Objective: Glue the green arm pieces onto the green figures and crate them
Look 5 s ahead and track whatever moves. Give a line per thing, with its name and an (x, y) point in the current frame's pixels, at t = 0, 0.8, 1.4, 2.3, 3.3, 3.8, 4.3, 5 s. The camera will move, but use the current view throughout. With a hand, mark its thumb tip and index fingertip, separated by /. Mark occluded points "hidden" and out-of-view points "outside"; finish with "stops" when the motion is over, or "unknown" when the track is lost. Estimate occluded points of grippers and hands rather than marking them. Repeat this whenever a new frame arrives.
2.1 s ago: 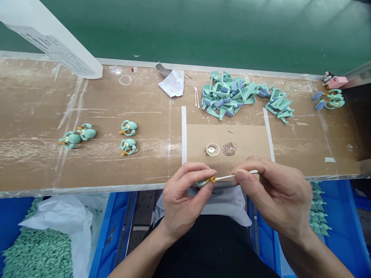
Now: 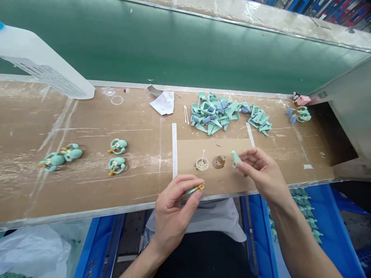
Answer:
green figure with orange connector: (194, 189) (200, 197) (204, 204) (193, 206) (295, 160) (314, 117) (303, 126) (303, 126)
green figure with orange connector: (117, 165) (117, 165) (117, 165) (117, 165) (117, 165) (117, 165) (118, 164) (122, 171)
green arm piece: (236, 159) (214, 206) (213, 216) (178, 222) (284, 162) (308, 122) (291, 127) (291, 127)
left hand: (200, 189)/(204, 186) (200, 196)/(211, 190) (196, 205)/(209, 200) (180, 196)/(194, 201) (206, 200)/(217, 165) unknown
right hand: (234, 163)/(238, 158) (211, 190)/(215, 201) (210, 199)/(216, 211) (202, 210)/(199, 208) (280, 157)/(276, 159) (308, 115)/(310, 119) unknown

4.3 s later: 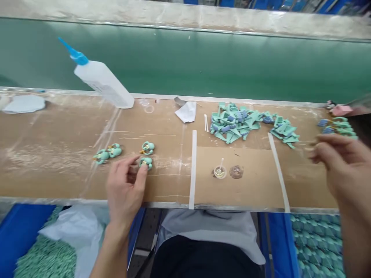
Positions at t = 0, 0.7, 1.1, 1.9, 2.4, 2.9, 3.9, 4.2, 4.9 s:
white cotton swab: (221, 165) (220, 171) (225, 172) (234, 181) (229, 187) (232, 188) (237, 190) stops
green figure with orange connector: (146, 163) (148, 170) (181, 182) (202, 190) (206, 194) (208, 193) (213, 195) stops
left hand: (143, 165)/(139, 157) (156, 169)/(152, 164) (179, 177)/(182, 179) (210, 192)/(213, 191) (215, 194)/(217, 191) (218, 194)/(221, 190) (223, 195)/(226, 194) stops

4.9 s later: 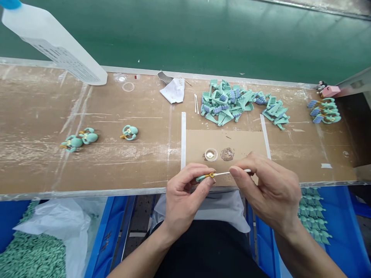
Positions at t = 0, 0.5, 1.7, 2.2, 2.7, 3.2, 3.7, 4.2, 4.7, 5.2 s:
white cotton swab: (231, 172) (232, 172) (223, 155) (213, 147) stops
green arm piece: hidden hidden hidden (281, 119) (270, 127) (267, 128) (260, 135) (257, 139) (253, 158) (235, 171)
left hand: (213, 178)/(216, 175) (215, 179)/(219, 176) (211, 182)/(213, 176) (205, 173)/(208, 171) (209, 172)/(212, 171) (210, 178)/(214, 175) (212, 177)/(215, 175) (212, 178)/(216, 175) (213, 176)/(217, 174) (213, 180)/(216, 175)
right hand: (234, 167)/(235, 178) (233, 167)/(234, 178) (226, 150)/(228, 161) (277, 121)/(277, 119) (273, 131)/(277, 127) (272, 132)/(268, 120) (275, 137)/(269, 136) (253, 140)/(252, 141) (243, 159)/(235, 159) (235, 172)/(222, 165)

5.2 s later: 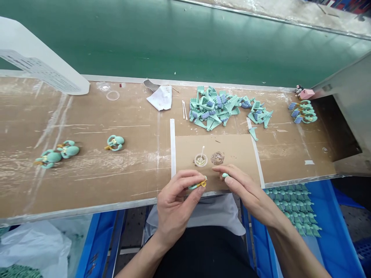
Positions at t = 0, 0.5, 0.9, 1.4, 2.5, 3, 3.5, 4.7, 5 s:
green figure with orange connector: (197, 185) (195, 186) (195, 191) (200, 196) (183, 196) (196, 198) (261, 165) (310, 128) (310, 128)
green arm piece: (225, 176) (218, 185) (210, 197) (209, 202) (174, 214) (191, 221) (250, 173) (300, 130) (300, 130)
left hand: (203, 187)/(206, 182) (201, 187)/(204, 181) (203, 189)/(205, 184) (200, 195)/(210, 190) (179, 192)/(187, 194) (187, 195)/(196, 175) (209, 184)/(222, 165) (113, 143)/(110, 132) (123, 150)/(120, 145)
right hand: (225, 177)/(213, 170) (216, 188)/(217, 187) (209, 185)/(211, 195) (209, 190)/(214, 204) (202, 204)/(200, 201) (205, 203)/(202, 196) (259, 169)/(256, 172) (239, 148)/(237, 145) (201, 153)/(200, 155)

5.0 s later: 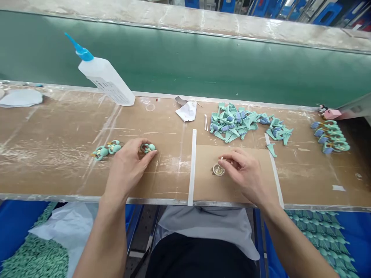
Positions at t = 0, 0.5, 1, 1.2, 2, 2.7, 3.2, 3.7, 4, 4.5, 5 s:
white cotton swab: (220, 163) (224, 169) (220, 172) (222, 172) (232, 182) (240, 183) (237, 184) (237, 187) (237, 189) (240, 190) (241, 189)
green figure with orange connector: (148, 148) (186, 181) (196, 185) (199, 185) (210, 190) (215, 191) stops
left hand: (155, 151)/(152, 146) (192, 177)/(190, 170) (201, 180)/(206, 181) (204, 181)/(207, 181) (219, 192)/(220, 188) (221, 193)/(222, 192) (222, 191)/(223, 192) (222, 193)/(224, 194) stops
right hand: (221, 161)/(220, 163) (228, 167)/(227, 173) (229, 173)/(224, 179) (230, 172)/(225, 177) (234, 182)/(232, 187) (241, 183)/(239, 189) (240, 184)/(237, 191) (240, 186)/(237, 195) (241, 189)/(238, 198) (243, 188)/(241, 198) (244, 188)/(243, 197)

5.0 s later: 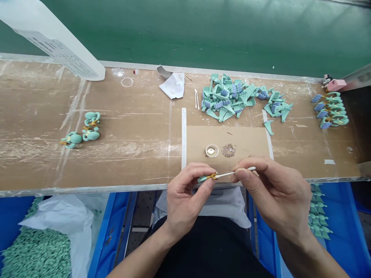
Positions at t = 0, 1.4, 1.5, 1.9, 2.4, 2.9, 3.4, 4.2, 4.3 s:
white cotton swab: (235, 172) (224, 148) (218, 149) (217, 144) stops
green figure with orange connector: (206, 178) (204, 176) (204, 175) (203, 171) (204, 170) (203, 171) (205, 170) (210, 178) (212, 180)
green arm piece: (268, 127) (268, 127) (268, 127) (268, 125) (273, 129) (252, 135) (243, 147) (224, 188) (225, 190)
left hand: (214, 179)/(217, 177) (211, 180)/(214, 175) (210, 180)/(213, 175) (208, 177)/(211, 173) (209, 176)/(212, 172) (208, 176)/(211, 173) (210, 172)/(213, 169) (214, 179)/(220, 173) (213, 180)/(223, 175)
right hand: (238, 171)/(237, 180) (225, 145)/(225, 152) (224, 144)/(223, 145) (270, 128)/(274, 124) (281, 138)/(275, 135) (257, 136)/(250, 133) (242, 149)/(244, 150) (224, 174)/(225, 186) (225, 175)/(226, 187)

